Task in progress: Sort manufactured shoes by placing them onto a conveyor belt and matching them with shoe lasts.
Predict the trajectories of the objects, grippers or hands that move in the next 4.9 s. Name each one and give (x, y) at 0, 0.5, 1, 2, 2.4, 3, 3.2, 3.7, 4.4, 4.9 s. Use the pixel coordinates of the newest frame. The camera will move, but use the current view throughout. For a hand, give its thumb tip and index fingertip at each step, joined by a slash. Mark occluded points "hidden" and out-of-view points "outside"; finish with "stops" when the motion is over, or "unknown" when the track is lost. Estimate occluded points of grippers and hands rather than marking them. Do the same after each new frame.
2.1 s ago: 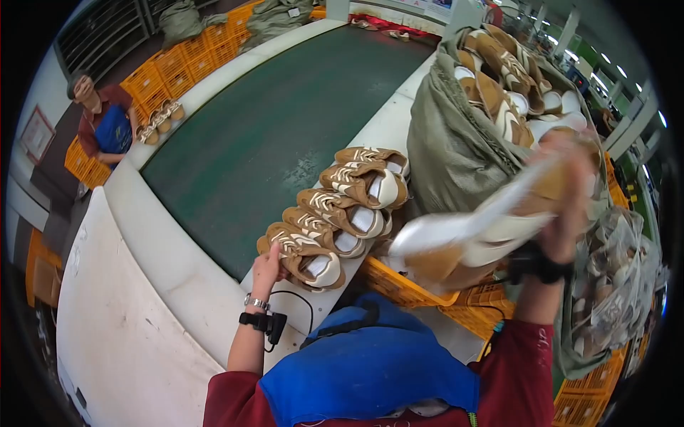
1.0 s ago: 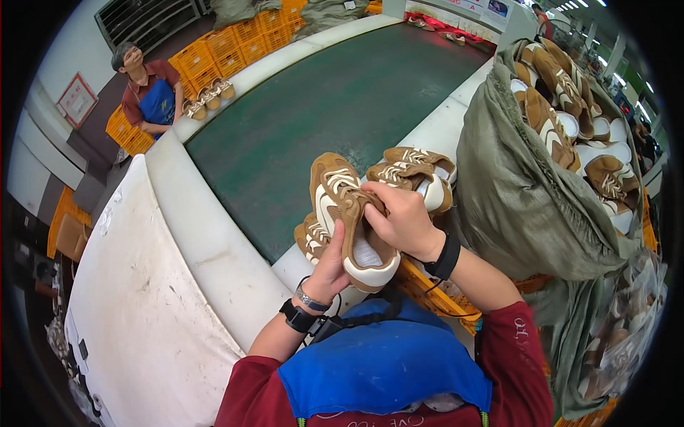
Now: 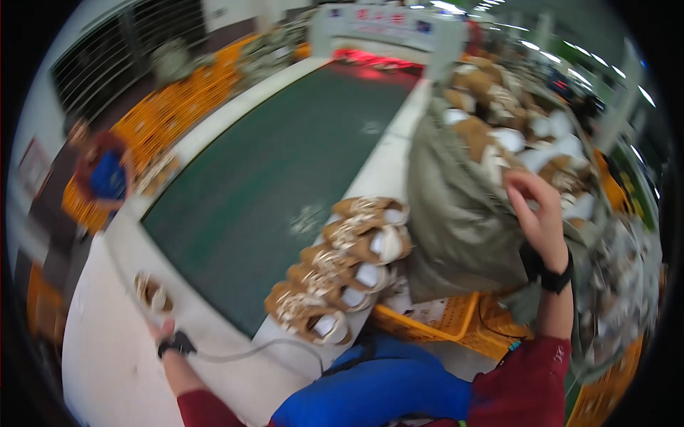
brown and white sneaker upper: (154, 294) (111, 167) (111, 167) (111, 167) (111, 167) (111, 167) (111, 167) (111, 167) hidden hidden
brown and white sneaker upper: (483, 146) (506, 144) (512, 183) (298, 243) (340, 218) (222, 319) (184, 323) (139, 250) (158, 278) (158, 278)
brown and white sneaker upper: hidden hidden hidden (532, 119) (468, 189) (238, 336) (191, 331) (149, 268) (123, 232) (123, 232)
brown and white sneaker upper: hidden hidden hidden hidden (505, 150) (505, 150) (505, 150) (505, 150) (487, 145) (587, 172)
left hand: (154, 311)/(148, 312) (204, 261)/(206, 253) (425, 306)/(434, 284) (300, 287)/(282, 253) (327, 265)/(296, 220) (248, 332)/(221, 308) (189, 331)/(175, 308) (179, 292)/(168, 278) (365, 309)/(366, 291) (389, 228)/(400, 231)
right hand: (513, 192)/(512, 178) (502, 165)/(506, 147) (524, 192)/(505, 169) (531, 138)/(538, 134) (485, 180)/(472, 164) (259, 324)/(261, 300) (285, 317)/(268, 292) (536, 152)/(532, 138) (496, 144)/(510, 140) (565, 173)/(601, 159)

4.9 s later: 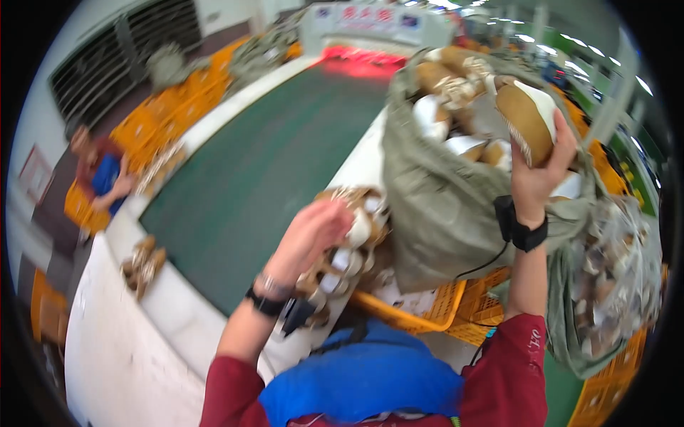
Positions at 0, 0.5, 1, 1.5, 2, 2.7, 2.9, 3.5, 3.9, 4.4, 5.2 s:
brown and white sneaker upper: (526, 120) (301, 208) (284, 241) (167, 255) (148, 269) stops
brown and white sneaker upper: (449, 88) (449, 88) (449, 88) (454, 100) (439, 96) (336, 151) (338, 201) (354, 200) stops
brown and white sneaker upper: (544, 151) (544, 151) (544, 151) (544, 151) (544, 151) (544, 151) (544, 151) (544, 151) (559, 151) (447, 180) (338, 226)
left hand: (335, 205)/(350, 209) (282, 211)/(313, 196) (276, 249)/(272, 226) (169, 284)/(159, 270) (244, 267)/(239, 252) (266, 322)/(257, 308) (270, 333)/(262, 320) (276, 314)/(271, 299) (283, 300)/(280, 285) (352, 258)/(352, 217) (332, 262)/(333, 231)
right hand: (515, 133)/(554, 110) (360, 288)/(336, 284) (345, 262)/(336, 228) (475, 135)/(480, 128) (483, 106)/(467, 102) (358, 174)/(363, 171) (365, 206)/(366, 207) (410, 171)/(402, 163) (535, 137)/(533, 139) (496, 131)/(483, 120) (354, 218)/(342, 190)

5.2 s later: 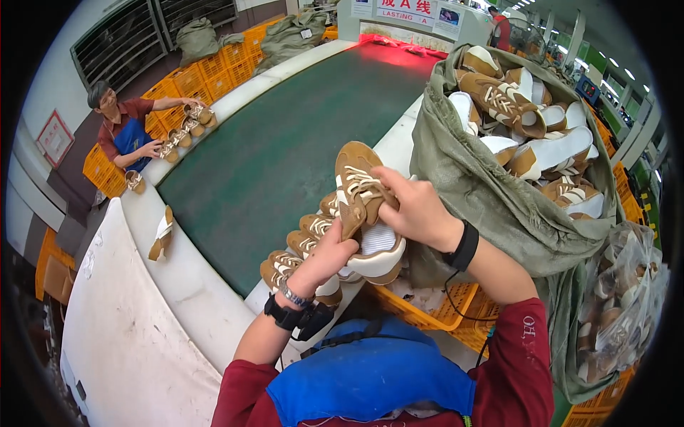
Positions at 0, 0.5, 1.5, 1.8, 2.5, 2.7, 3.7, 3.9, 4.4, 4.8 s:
brown and white sneaker upper: (366, 208) (354, 223) (271, 309) (270, 303) (265, 302) (265, 302) hidden hidden hidden hidden
brown and white sneaker upper: (502, 104) (502, 104) (468, 100) (310, 225) (283, 305) stops
brown and white sneaker upper: hidden hidden hidden hidden hidden (533, 161) (383, 195) (302, 237) (305, 258) (312, 253)
left hand: (355, 244)/(359, 213) (339, 250)/(341, 213) (277, 329)/(259, 316) (266, 301)/(240, 280) (261, 325)/(247, 310) (249, 301)/(241, 285) (316, 254)/(315, 229) (259, 255)/(257, 239) (312, 298)/(297, 267) (308, 286)/(304, 266)
right hand: (384, 202)/(376, 172) (422, 169)/(416, 137) (474, 124)/(450, 114) (356, 242)/(346, 226) (367, 221)/(357, 208) (531, 133)/(531, 127) (441, 212)/(449, 187) (330, 248)/(327, 232) (337, 265)/(326, 249) (529, 192)/(528, 177)

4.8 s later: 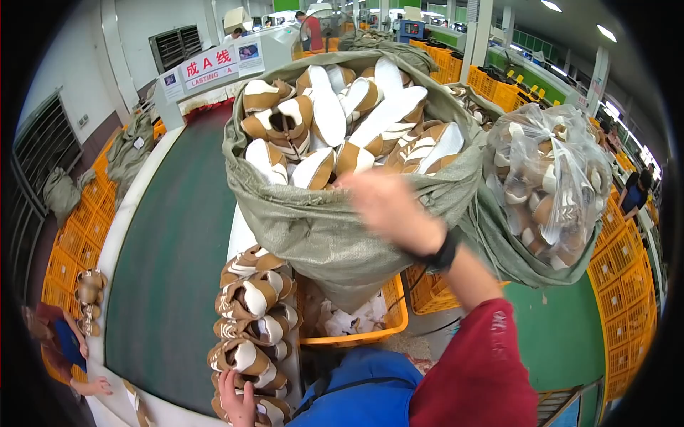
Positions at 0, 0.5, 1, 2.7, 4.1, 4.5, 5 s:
brown and white sneaker upper: (430, 149) (429, 146) (315, 155) outside stops
brown and white sneaker upper: hidden hidden hidden (355, 169) (199, 307) outside (132, 425)
left hand: (250, 384)/(236, 371) (244, 377)/(230, 365) (247, 381)/(234, 370) outside (289, 370)/(256, 345) outside outside
right hand: (366, 195)/(355, 182) (447, 138)/(438, 129) (349, 165)/(328, 167) (369, 164)/(369, 154) (263, 281)/(236, 291) (250, 377)/(233, 373) (410, 149)/(404, 138)

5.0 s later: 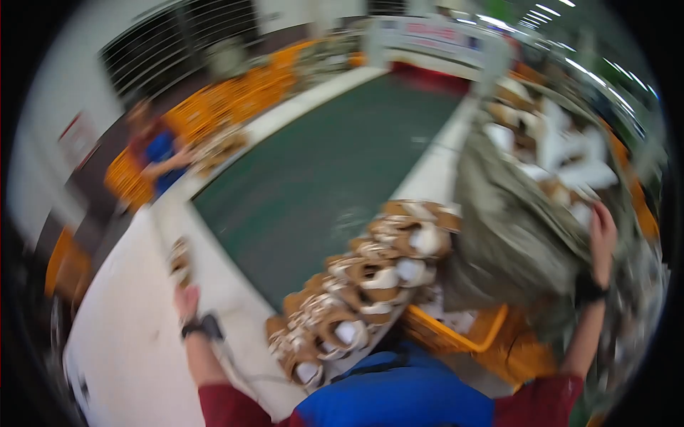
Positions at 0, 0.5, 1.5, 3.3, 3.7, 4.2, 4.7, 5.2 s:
brown and white sneaker upper: (180, 262) (199, 243) (199, 243) hidden hidden hidden hidden hidden
brown and white sneaker upper: hidden (594, 254) (513, 180) (183, 254) (191, 244) stops
brown and white sneaker upper: (500, 138) (500, 138) (500, 138) (500, 138) (500, 138) (516, 140) (505, 198) (456, 226)
left hand: (177, 284)/(179, 280) (256, 262)/(263, 252) (386, 314)/(383, 286) (211, 304)/(208, 298) (294, 312)/(292, 292) (426, 256)/(425, 245) (425, 226)/(439, 229) (437, 272)/(425, 229)
right hand: (595, 215)/(594, 204) (583, 274)/(586, 262) (533, 214)/(524, 193) (486, 261)/(484, 247) (547, 166)/(545, 162) (513, 149)/(511, 152) (541, 180)/(530, 170) (469, 226)/(456, 210)

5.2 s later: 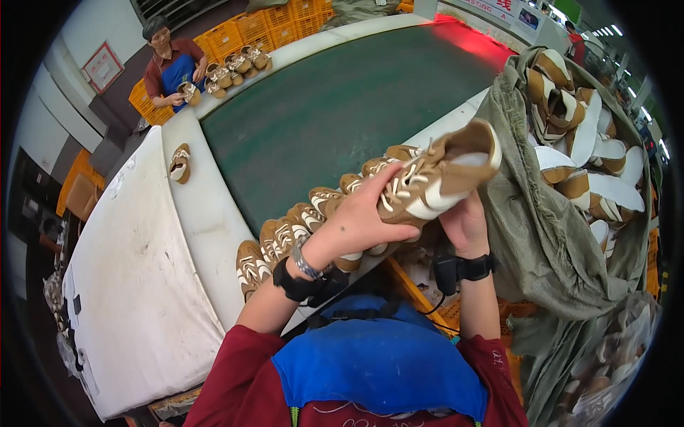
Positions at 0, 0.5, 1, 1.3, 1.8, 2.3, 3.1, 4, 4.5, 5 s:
brown and white sneaker upper: (438, 176) (427, 192) (364, 210) (348, 195) (269, 219) (229, 251) (159, 187) stops
brown and white sneaker upper: (602, 194) (602, 194) (602, 194) (602, 194) (602, 194) (602, 194) (603, 193) (551, 111) (335, 213) (157, 199)
left hand: (405, 227)/(403, 172) (376, 237)/(371, 174) (316, 194)/(334, 217) (281, 183)/(298, 184) (245, 240)/(263, 226) (222, 262)/(232, 251) (345, 237)/(352, 226) (373, 208)/(363, 146) (282, 254)/(270, 208) (188, 254)/(167, 240)
right hand: (461, 183)/(450, 160) (468, 220)/(454, 176) (419, 227)/(429, 173) (411, 197)/(405, 182) (313, 244)/(309, 207) (312, 281)/(285, 264) (576, 223)/(582, 207) (599, 156)/(583, 148) (436, 177)/(418, 180) (386, 214)/(375, 210)

